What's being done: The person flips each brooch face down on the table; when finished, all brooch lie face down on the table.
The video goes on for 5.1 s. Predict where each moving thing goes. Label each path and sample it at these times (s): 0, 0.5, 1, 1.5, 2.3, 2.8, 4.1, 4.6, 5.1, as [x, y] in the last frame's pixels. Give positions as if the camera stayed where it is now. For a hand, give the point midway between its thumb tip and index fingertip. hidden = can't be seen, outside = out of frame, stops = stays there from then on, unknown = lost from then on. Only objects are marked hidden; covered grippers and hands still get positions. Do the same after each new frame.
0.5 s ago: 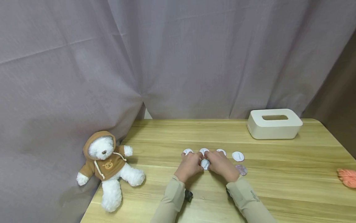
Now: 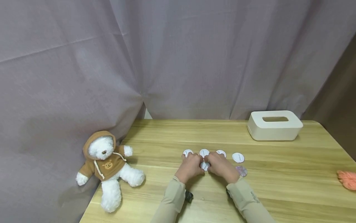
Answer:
left hand: [208, 169] [211, 163] [217, 163] [222, 166] [223, 170] [223, 166] [222, 169] [223, 169] [231, 167]
right hand: [215, 166] [213, 163] [224, 164] [231, 168] [233, 170] [233, 167] [231, 168] [230, 168] [239, 169]

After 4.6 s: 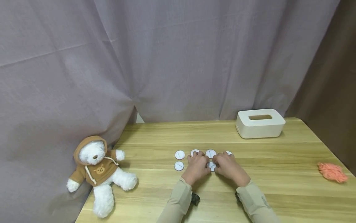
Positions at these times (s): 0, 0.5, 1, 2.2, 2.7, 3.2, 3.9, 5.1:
left hand: [214, 167] [221, 164] [231, 168] [231, 167] [233, 165] [233, 164] [231, 165] [230, 167]
right hand: [221, 166] [229, 166] [238, 169] [241, 170] [241, 167] stops

